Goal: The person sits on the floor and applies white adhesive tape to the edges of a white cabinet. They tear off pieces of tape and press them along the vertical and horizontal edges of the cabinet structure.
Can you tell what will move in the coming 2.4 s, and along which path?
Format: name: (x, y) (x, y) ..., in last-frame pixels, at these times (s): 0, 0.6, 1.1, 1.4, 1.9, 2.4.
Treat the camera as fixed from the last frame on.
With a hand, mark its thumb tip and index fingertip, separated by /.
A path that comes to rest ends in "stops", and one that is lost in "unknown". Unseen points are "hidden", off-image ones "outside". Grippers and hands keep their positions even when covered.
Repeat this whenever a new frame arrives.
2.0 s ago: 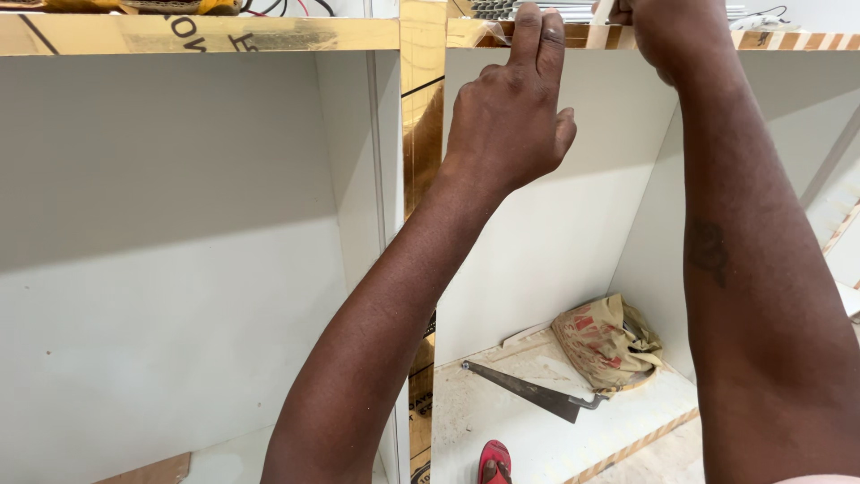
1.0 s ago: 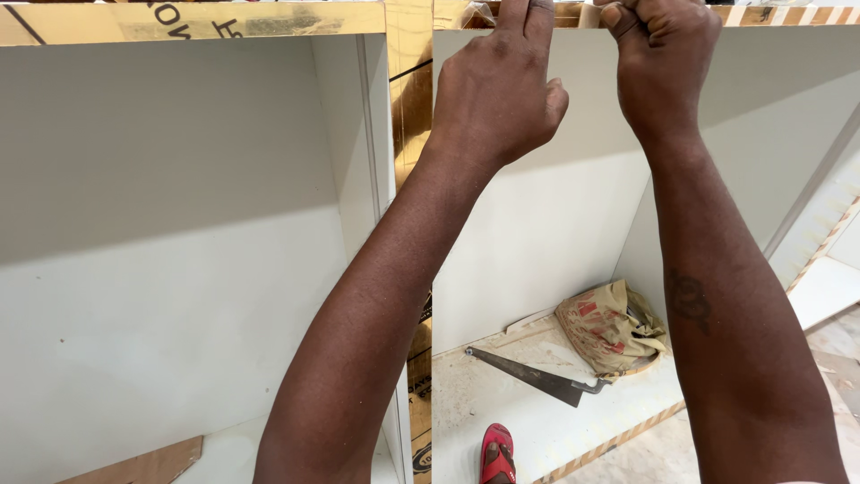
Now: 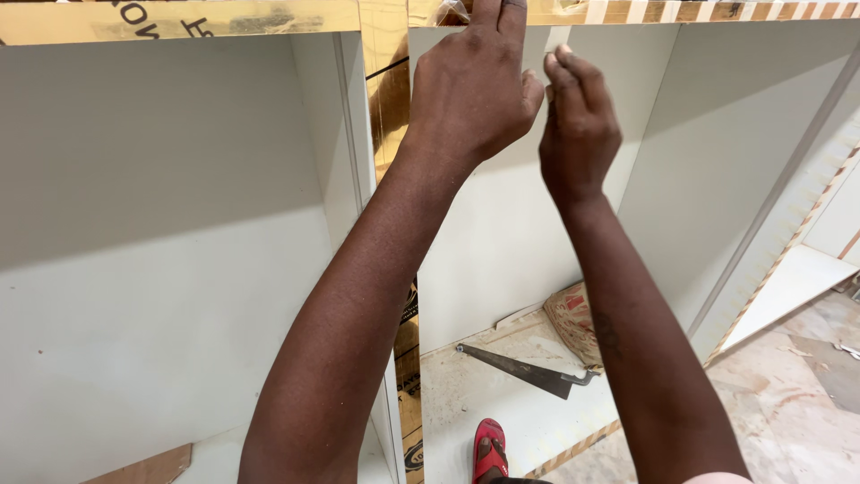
strip of white masking tape: (558, 39) (485, 234) (553, 181) (520, 145) (539, 110) (497, 135)
left hand: (523, 76)/outside (525, 73)/(505, 10) (590, 64)/(527, 1) (578, 57)/(533, 20) (571, 62)/(517, 62) (574, 100)/(513, 60)
right hand: (553, 81)/(551, 59) (495, 244)/(486, 240) (569, 194)/(569, 188) (525, 152)/(539, 143) (505, 120)/(529, 100) (531, 104)/(514, 73)

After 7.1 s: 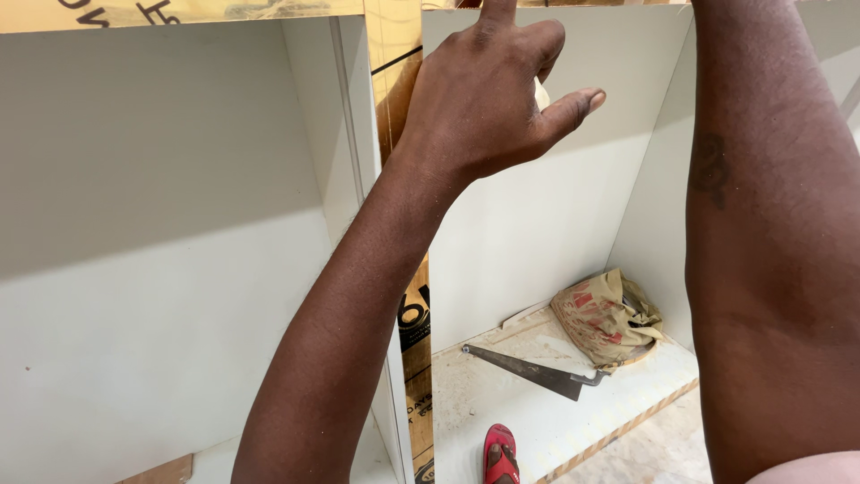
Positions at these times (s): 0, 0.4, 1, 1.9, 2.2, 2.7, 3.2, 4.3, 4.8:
ball of white masking tape: (540, 95) (540, 96) (530, 84) (540, 85) (535, 93) (535, 98) (535, 93) (498, 248) (488, 275)
strip of white masking tape: hidden hidden hidden (625, 1) (625, 1) (639, 3) (596, 83) (541, 265) (562, 268)
left hand: (592, 98)/(522, 89) (596, 98)/(523, 90) (583, 87)/(514, 81) (588, 87)/(521, 83) (581, 92)/(516, 91) (580, 97)/(516, 94) (586, 95)/(519, 90) (454, 192)/(503, 208) (510, 299)/(492, 236)

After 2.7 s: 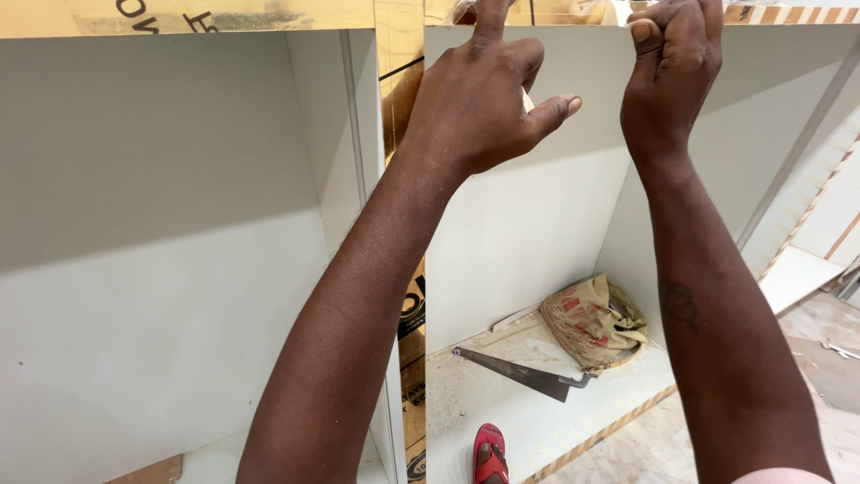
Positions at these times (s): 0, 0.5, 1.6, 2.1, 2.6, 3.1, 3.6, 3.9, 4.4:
ball of white masking tape: (527, 102) (527, 98) (492, 246) (482, 272) (492, 321) (505, 332) (519, 329) (520, 343) (520, 351)
strip of white masking tape: (625, 13) (584, 88) (532, 262) (552, 265) (529, 300) (546, 301) (568, 352) hidden hidden
left hand: (569, 102)/(508, 98) (575, 100)/(512, 95) (450, 191)/(496, 207) (503, 294)/(485, 234) (498, 363)/(497, 278) (502, 353)/(503, 294) (517, 352)/(510, 295) (507, 337)/(507, 310) (498, 332)/(511, 293)
right hand: (645, 15)/(648, 39) (598, 98)/(605, 113) (535, 271)/(565, 242) (523, 280)/(566, 252) (542, 287)/(537, 285) (553, 308)/(549, 286) (537, 353)/(610, 315) (559, 354)/(551, 310) (525, 366)/(539, 318)

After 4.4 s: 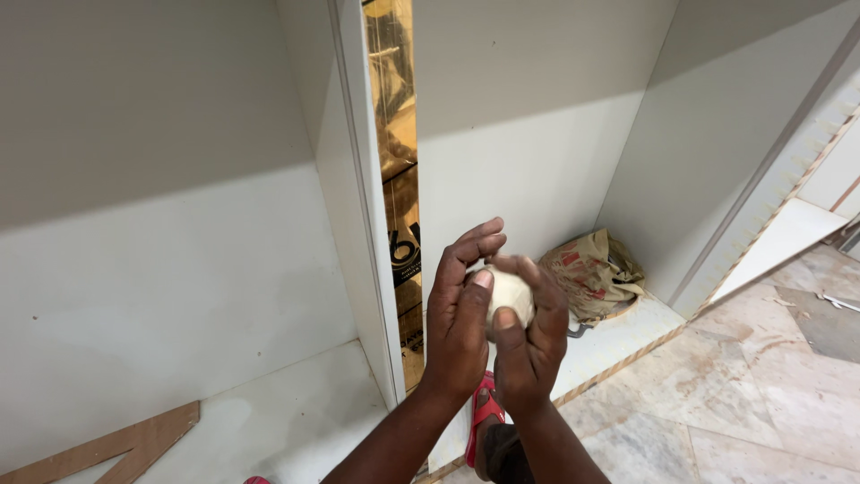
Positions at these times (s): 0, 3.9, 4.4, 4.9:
ball of white masking tape: (505, 296) hidden (296, 7) (393, 175)
right hand: (509, 310)/(526, 263) outside outside outside/(476, 8)

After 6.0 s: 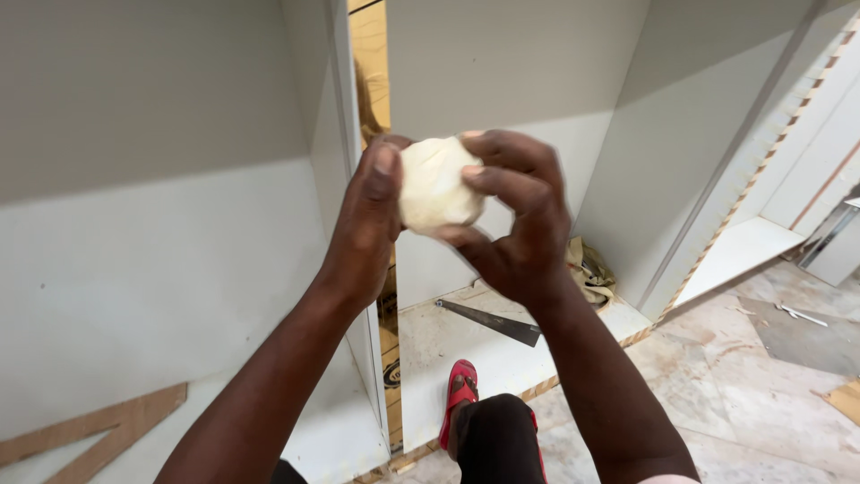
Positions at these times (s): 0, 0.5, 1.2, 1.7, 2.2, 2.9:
ball of white masking tape: (438, 186) (439, 227) (403, 187) (325, 50) outside (264, 74)
left hand: (380, 147)/(426, 161) (463, 243)/(460, 157) (415, 195)/(405, 117) unknown
right hand: (436, 233)/(474, 173) (482, 232)/(477, 183) (419, 195)/(417, 143) outside (375, 13)/outside (406, 127)/(426, 92)

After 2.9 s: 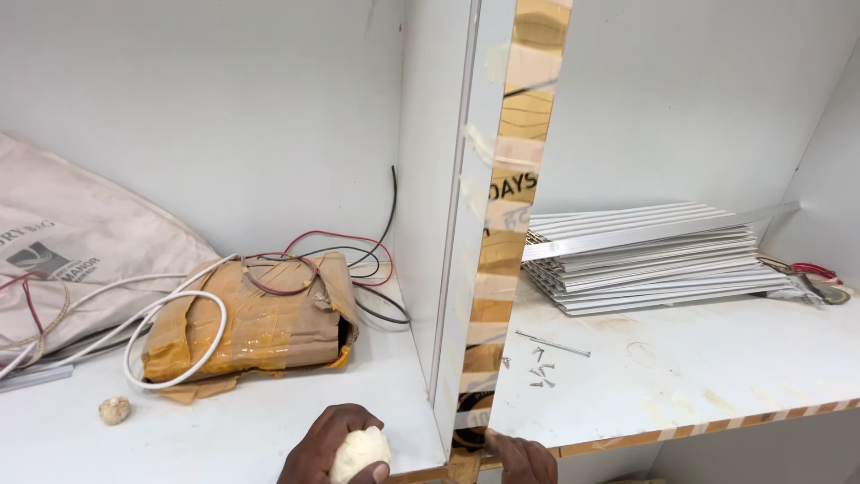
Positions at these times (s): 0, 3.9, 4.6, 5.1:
ball of white masking tape: (360, 456) hidden outside outside
left hand: (384, 460)/(375, 424) outside outside outside
right hand: (471, 461)/(496, 433) outside outside unknown

